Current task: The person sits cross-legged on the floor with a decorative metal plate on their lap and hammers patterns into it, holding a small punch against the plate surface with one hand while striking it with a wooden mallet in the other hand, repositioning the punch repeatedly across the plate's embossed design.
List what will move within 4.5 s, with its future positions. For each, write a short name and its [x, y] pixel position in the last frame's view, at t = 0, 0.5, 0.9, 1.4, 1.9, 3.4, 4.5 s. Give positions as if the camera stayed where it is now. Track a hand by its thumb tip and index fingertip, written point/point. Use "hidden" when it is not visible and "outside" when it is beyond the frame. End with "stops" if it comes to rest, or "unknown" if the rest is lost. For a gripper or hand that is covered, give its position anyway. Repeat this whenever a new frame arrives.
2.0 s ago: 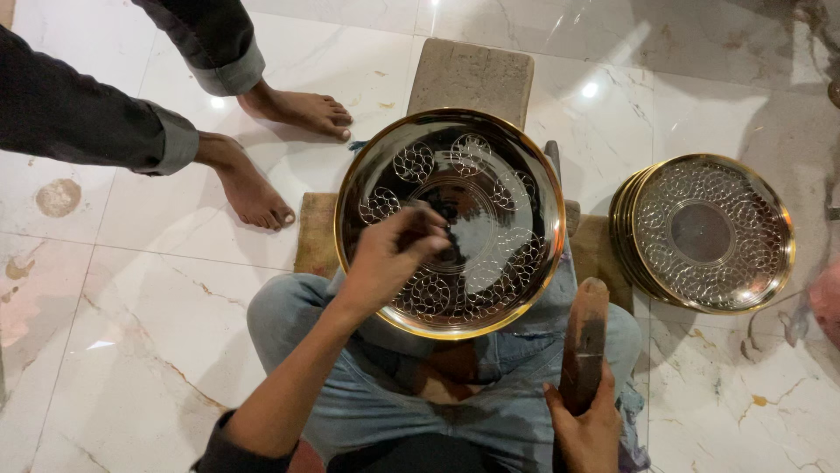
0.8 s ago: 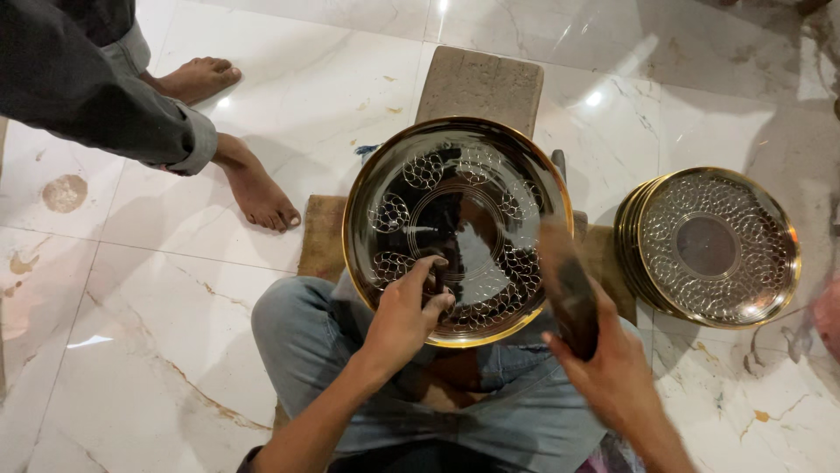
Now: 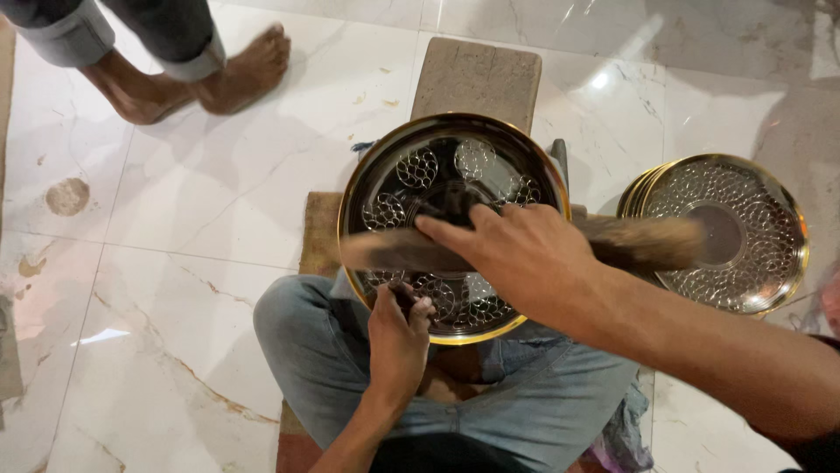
small metal punch: [404, 297] [408, 299] [405, 302] [416, 289] [467, 280] [445, 280] [507, 308]
long wooden mallet: [522, 247] [572, 238] [487, 236] [510, 240] [568, 275] [595, 271] [608, 344]
left hand: [425, 296]/[412, 296] [429, 297]/[416, 297] [424, 296]/[414, 295] [431, 293]/[427, 290] [464, 303]/[467, 285] [465, 286]/[449, 258] [495, 326]/[519, 303]
right hand: [496, 257]/[428, 214] [520, 246]/[464, 207] [482, 255]/[430, 191] [506, 254]/[452, 197] [564, 305]/[572, 239] [568, 266]/[525, 208] [577, 358]/[619, 312]

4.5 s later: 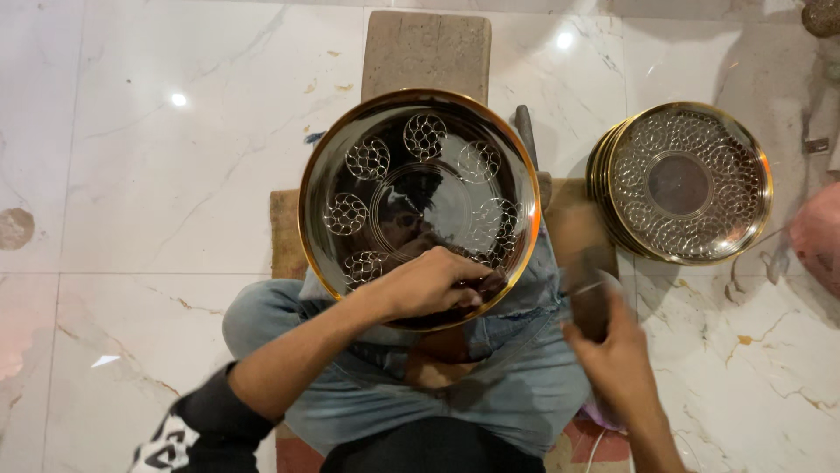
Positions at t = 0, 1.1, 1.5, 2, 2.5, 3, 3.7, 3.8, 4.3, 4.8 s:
small metal punch: [487, 284] [500, 318] [501, 325] [491, 309] [485, 292] [398, 256] [414, 263] [420, 257] [456, 251] [495, 297]
long wooden mallet: [591, 305] [573, 396] [583, 396] [578, 380] [549, 349] [537, 261] [554, 215] [506, 211] [590, 249] [557, 352]
left hand: [478, 303]/[499, 277] [475, 329]/[514, 323] [476, 333]/[513, 329] [474, 325]/[502, 311] [465, 310]/[486, 293] [422, 264]/[407, 239] [437, 266]/[421, 255] [438, 267]/[428, 253] [459, 270]/[460, 244] [472, 314]/[499, 296]
right hand: [562, 322]/[598, 272] [540, 396]/[599, 370] [543, 388]/[575, 375] [540, 377]/[568, 363] [541, 365]/[564, 309] [511, 277]/[555, 212] [514, 225]/[447, 191] [506, 237]/[451, 162] [575, 263]/[548, 202] [553, 361]/[575, 319]

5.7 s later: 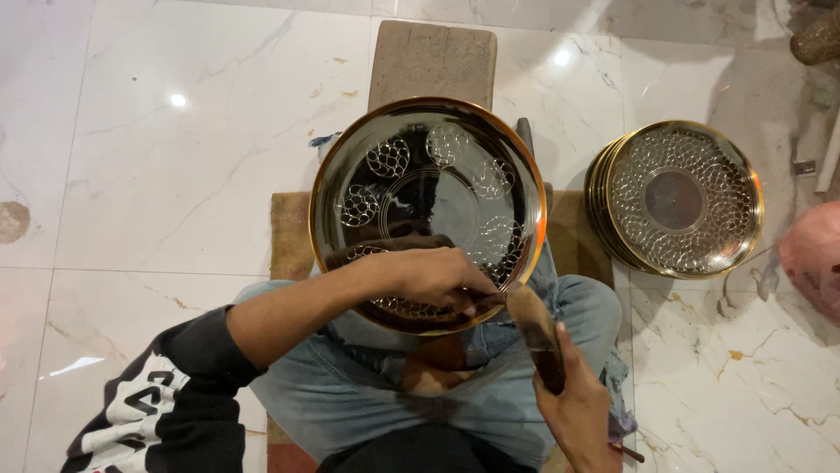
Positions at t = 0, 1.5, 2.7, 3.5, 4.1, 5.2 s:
small metal punch: [491, 298] [427, 254] [488, 284] [471, 262] [410, 253] [471, 257]
long wooden mallet: [547, 361] [523, 219] [557, 351] [599, 296] [588, 257] [574, 293]
left hand: [474, 316]/[503, 300] [441, 268]/[435, 248] [469, 302]/[500, 281] [458, 286]/[484, 255] [431, 258]/[412, 239] [463, 280]/[483, 249]
right hand: [533, 374]/[561, 329] [515, 239]/[484, 159] [527, 370]/[578, 323] [566, 318]/[604, 256] [559, 252]/[498, 203] [558, 317]/[577, 252]

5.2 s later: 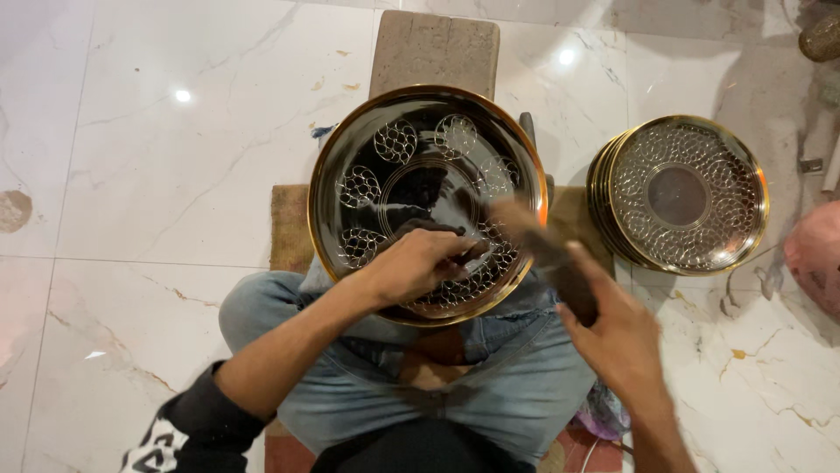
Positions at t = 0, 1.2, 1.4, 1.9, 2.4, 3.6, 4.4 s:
small metal punch: [471, 251] [475, 248] [456, 238] [407, 241] [400, 239] [482, 249] [459, 237]
long wooden mallet: [575, 289] [588, 286] [585, 245] [566, 247] [494, 202] [583, 323] [573, 274]
left hand: [463, 275]/[483, 243] [461, 268]/[487, 241] [456, 259]/[460, 233] [429, 247]/[412, 228] [421, 244]/[409, 231] [463, 270]/[496, 247] [456, 256]/[472, 227]
right hand: [559, 313]/[579, 248] [557, 306]/[606, 255] [566, 272]/[602, 194] [548, 249]/[497, 192] [512, 223]/[449, 150] [544, 338]/[604, 301] [572, 294]/[563, 231]

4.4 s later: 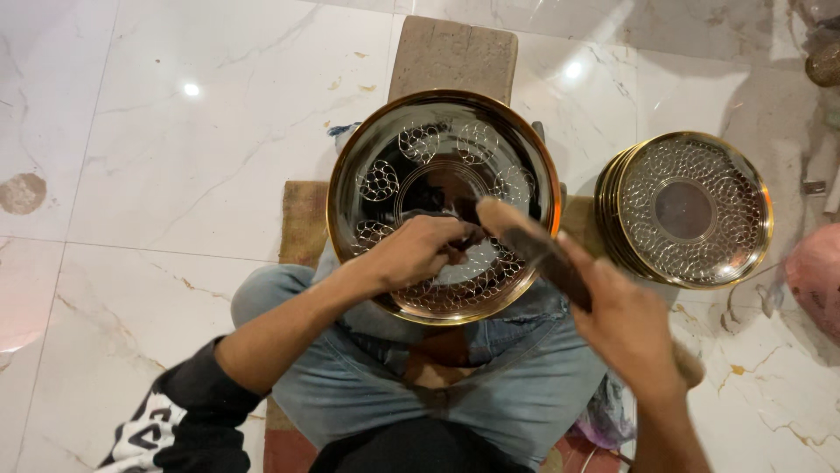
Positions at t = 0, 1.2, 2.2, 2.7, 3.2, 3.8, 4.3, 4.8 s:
small metal punch: [467, 240] [408, 235] [488, 267] [495, 260] [481, 240] [445, 226] [420, 226] [439, 219]
long wooden mallet: [577, 282] [480, 200] [548, 338] [631, 337] [568, 289] [556, 222] [574, 216] [578, 229]
left hand: [463, 259]/[481, 231] [431, 238]/[419, 232] [466, 277]/[489, 273] [471, 269]/[512, 256] [468, 254]/[486, 241] [452, 244]/[451, 218] [436, 236]/[421, 212] [449, 231]/[447, 202]
right hand: [576, 302]/[570, 240] [520, 234]/[457, 153] [539, 360]/[571, 311] [584, 334]/[645, 319] [555, 314]/[574, 251] [557, 237]/[539, 176] [549, 221]/[528, 158] [568, 250]/[530, 176]

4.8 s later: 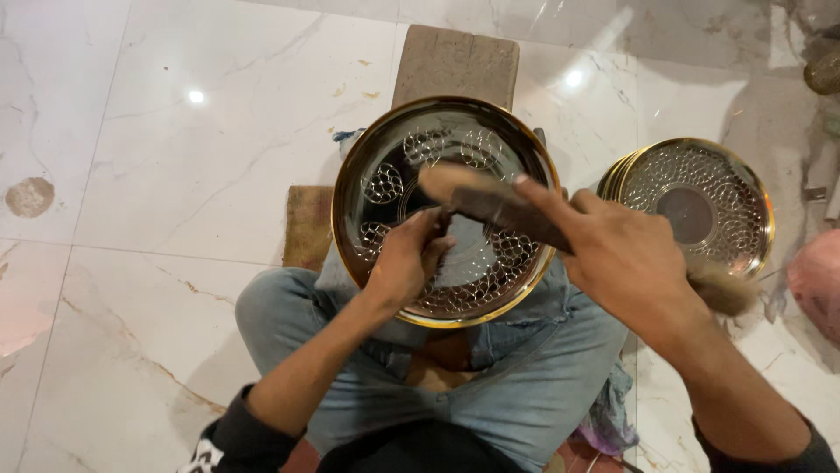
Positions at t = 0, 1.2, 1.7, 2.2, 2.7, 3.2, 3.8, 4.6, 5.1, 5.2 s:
small metal punch: [441, 223] [425, 223] [409, 225] [428, 226] [472, 231] [436, 217] [320, 234] [269, 284] [389, 238] [402, 243]
long wooden mallet: [580, 234] [526, 199] [540, 194] [576, 230] [643, 274] [588, 231] [548, 225] [638, 215] [564, 277] [566, 267]
left hand: [451, 235]/[449, 207] [439, 237]/[428, 225] [430, 234]/[415, 225] [439, 234]/[431, 219] [461, 252]/[483, 227] [443, 232]/[438, 209] [340, 228]/[327, 223] [284, 274]/[268, 269] [407, 244]/[390, 225] [425, 250]/[411, 231]
right hand: [570, 254]/[532, 181] [525, 221]/[507, 143] [533, 210]/[496, 138] [553, 234]/[497, 181] [590, 276]/[658, 246] [570, 240]/[517, 174] [543, 253]/[558, 186] [580, 231]/[643, 201] [527, 288]/[564, 253] [531, 277]/[572, 241]

